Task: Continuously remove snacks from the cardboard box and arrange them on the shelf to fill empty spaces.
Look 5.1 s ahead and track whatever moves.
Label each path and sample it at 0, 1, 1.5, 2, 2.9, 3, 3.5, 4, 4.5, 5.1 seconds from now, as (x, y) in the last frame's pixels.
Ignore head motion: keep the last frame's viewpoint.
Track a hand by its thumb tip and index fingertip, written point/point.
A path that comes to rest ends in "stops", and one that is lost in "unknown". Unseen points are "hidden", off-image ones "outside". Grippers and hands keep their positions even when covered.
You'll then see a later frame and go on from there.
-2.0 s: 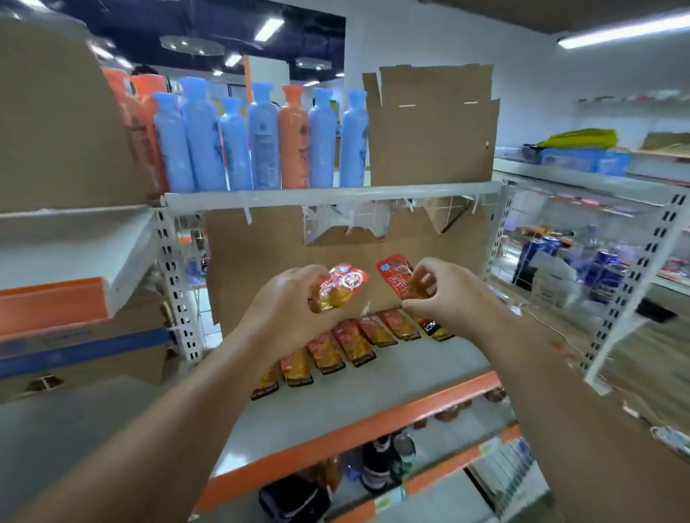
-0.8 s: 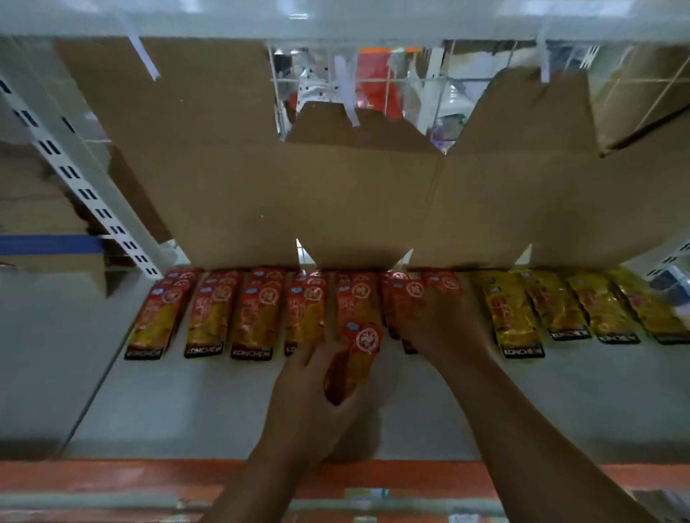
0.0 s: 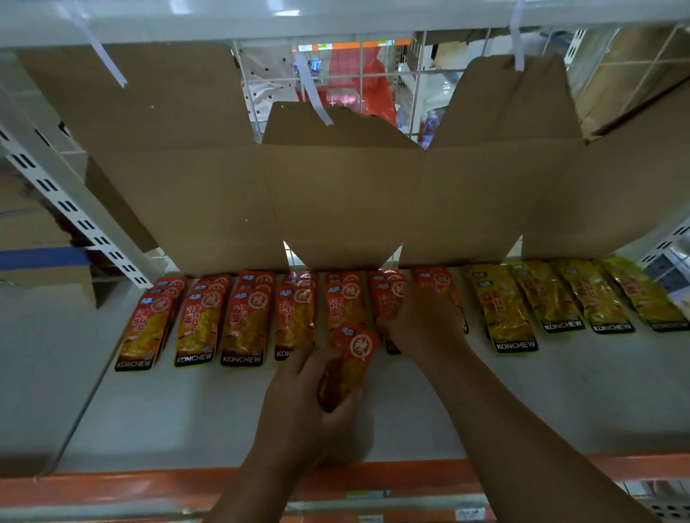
red snack packet: (389, 302) (387, 303) (387, 302) (386, 303) (396, 324) stops
red snack packet: (348, 363) (350, 365) (351, 365) (351, 366) (374, 362) (394, 361) (454, 358) (454, 311) (438, 299) (438, 300)
left hand: (360, 394)/(343, 354) (361, 395)/(344, 354) (361, 394)/(344, 353) (361, 395)/(344, 354) (391, 389)/(364, 349) (410, 390)/(381, 345) (461, 435)/(453, 373) (406, 409)/(406, 387) stops
right hand: (373, 317)/(397, 294) (374, 314)/(399, 287) (373, 316)/(399, 289) (370, 316)/(400, 287) (393, 369)/(395, 373) (409, 368)/(412, 365) (446, 376)/(473, 368) (441, 319)/(466, 319) (426, 305)/(451, 301) (425, 307)/(452, 302)

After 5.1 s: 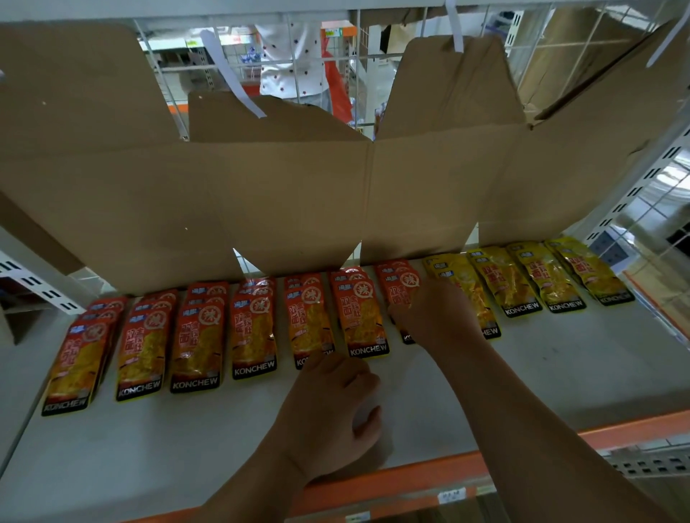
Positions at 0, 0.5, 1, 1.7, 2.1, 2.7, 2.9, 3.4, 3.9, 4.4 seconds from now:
red snack packet: (402, 295) (409, 294) (417, 292) stops
left hand: (377, 411)/(371, 392) (333, 386)/(332, 351) (337, 381)/(329, 348) (336, 379)/(325, 350) (332, 378)/(322, 344) outside unknown
right hand: (389, 305)/(415, 296) (350, 289)/(352, 289) (320, 286)/(322, 295) (319, 289)/(326, 300) (318, 295)/(323, 297) outside unknown

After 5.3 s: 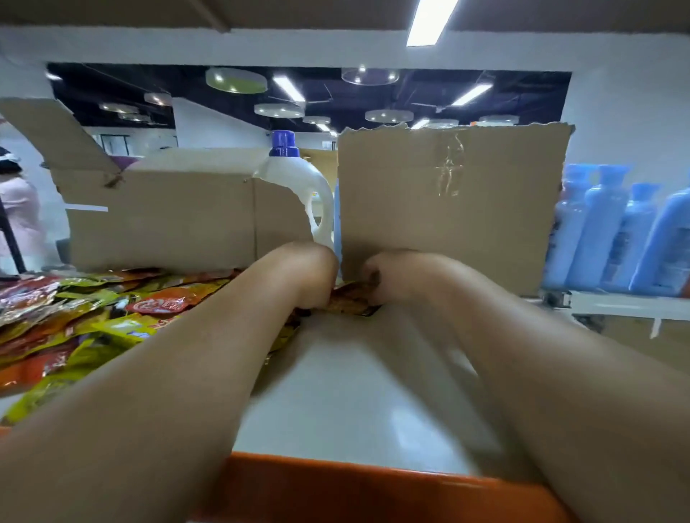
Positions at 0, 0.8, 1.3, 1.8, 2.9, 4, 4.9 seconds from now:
red snack packet: hidden (361, 317) (342, 337) outside outside outside outside
red snack packet: (354, 299) (406, 312) (462, 322) outside outside outside outside
left hand: (316, 296)/(323, 288) (357, 310)/(340, 302) (371, 330)/(370, 312) outside outside/(644, 521) outside/(569, 520) outside/(562, 510)
right hand: (368, 302)/(371, 293) (390, 313)/(406, 303) (447, 333)/(450, 315) outside outside outside outside/(627, 510)

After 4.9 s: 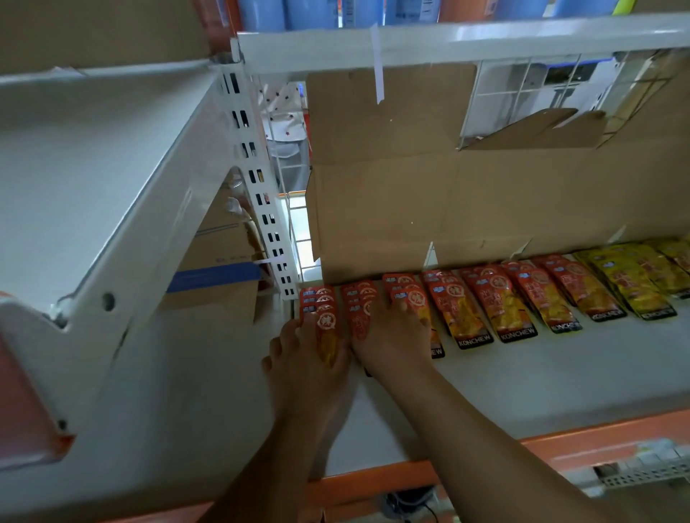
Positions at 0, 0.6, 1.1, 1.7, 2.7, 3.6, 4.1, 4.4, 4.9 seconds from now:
red snack packet: (326, 336) (325, 338) (324, 335) (321, 349) stops
red snack packet: (361, 321) (362, 322) (374, 336) stops
left hand: (344, 337)/(312, 317) (344, 339)/(314, 317) (337, 344)/(314, 324) (494, 359)/(473, 329) (492, 359)/(476, 327) (458, 378)/(424, 345) (440, 375)/(398, 348) (435, 373)/(391, 350) (436, 381)/(398, 343)
right hand: (349, 320)/(375, 302) (349, 325)/(375, 309) (395, 310)/(405, 303) (473, 295)/(456, 289) (452, 281)/(448, 282) (477, 317)/(480, 318) (435, 350)/(409, 331) (429, 346)/(406, 328) (433, 343)/(416, 329)

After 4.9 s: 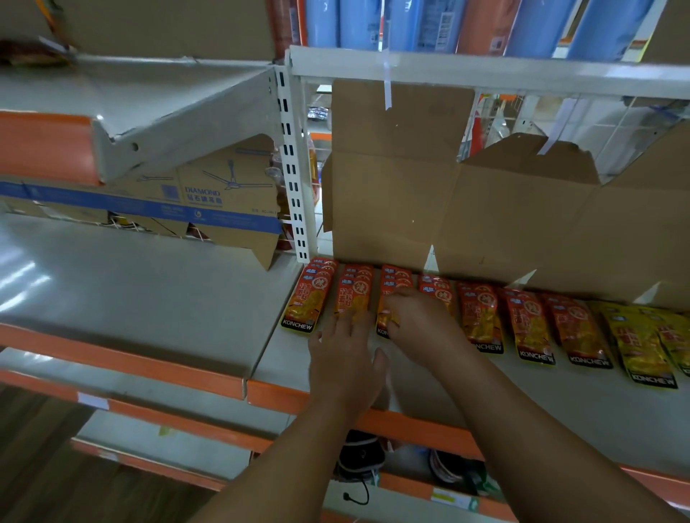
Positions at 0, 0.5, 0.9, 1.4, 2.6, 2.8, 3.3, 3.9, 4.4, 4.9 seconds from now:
red snack packet: hidden hidden hidden hidden outside outside outside outside (354, 121) (445, 235)
yellow snack packet: hidden (13, 51) (13, 51) (13, 51) (25, 51) (84, 62) (104, 68) outside (562, 172) (545, 283)
left hand: (380, 348)/(365, 313) (321, 210)/(319, 165) outside outside outside outside (7, 71)/(38, 64) outside (366, 161)/(438, 83) (452, 256)/(460, 219)
right hand: (391, 319)/(383, 306) (337, 213)/(335, 167) outside outside/(47, 4) (12, 59)/(59, 53) (76, 71)/(113, 59) (88, 73)/(124, 63) (131, 2)/outside (558, 221)/(570, 171) (539, 304)/(553, 279)

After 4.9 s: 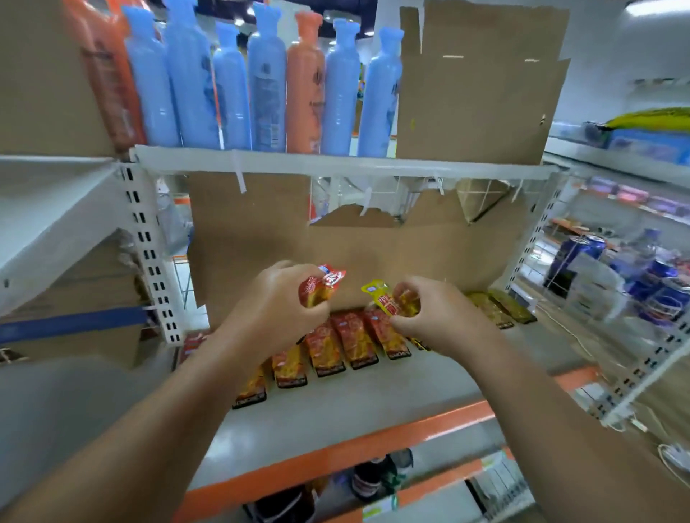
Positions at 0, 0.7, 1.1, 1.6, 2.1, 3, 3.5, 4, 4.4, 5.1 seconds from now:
red snack packet: (320, 287) (277, 354) (297, 353) (292, 353) (290, 352) (290, 367) stops
yellow snack packet: (390, 303) (326, 310) (337, 311) (338, 313) (335, 319) (391, 319) (495, 326) (478, 306) stops
left hand: (330, 301)/(327, 272) (287, 364)/(273, 343) (310, 360)/(292, 350) (306, 358)/(289, 358) (305, 357)/(286, 358) (367, 346)/(355, 330) (456, 359)/(447, 342) (468, 342)/(457, 331) (463, 345)/(457, 336) (462, 343)/(456, 337)
right hand: (391, 317)/(394, 299) (322, 323)/(328, 316) (333, 324)/(339, 314) (338, 328)/(342, 317) (339, 337)/(346, 326) (388, 333)/(392, 323) (487, 341)/(496, 335) (471, 317)/(480, 311) stops

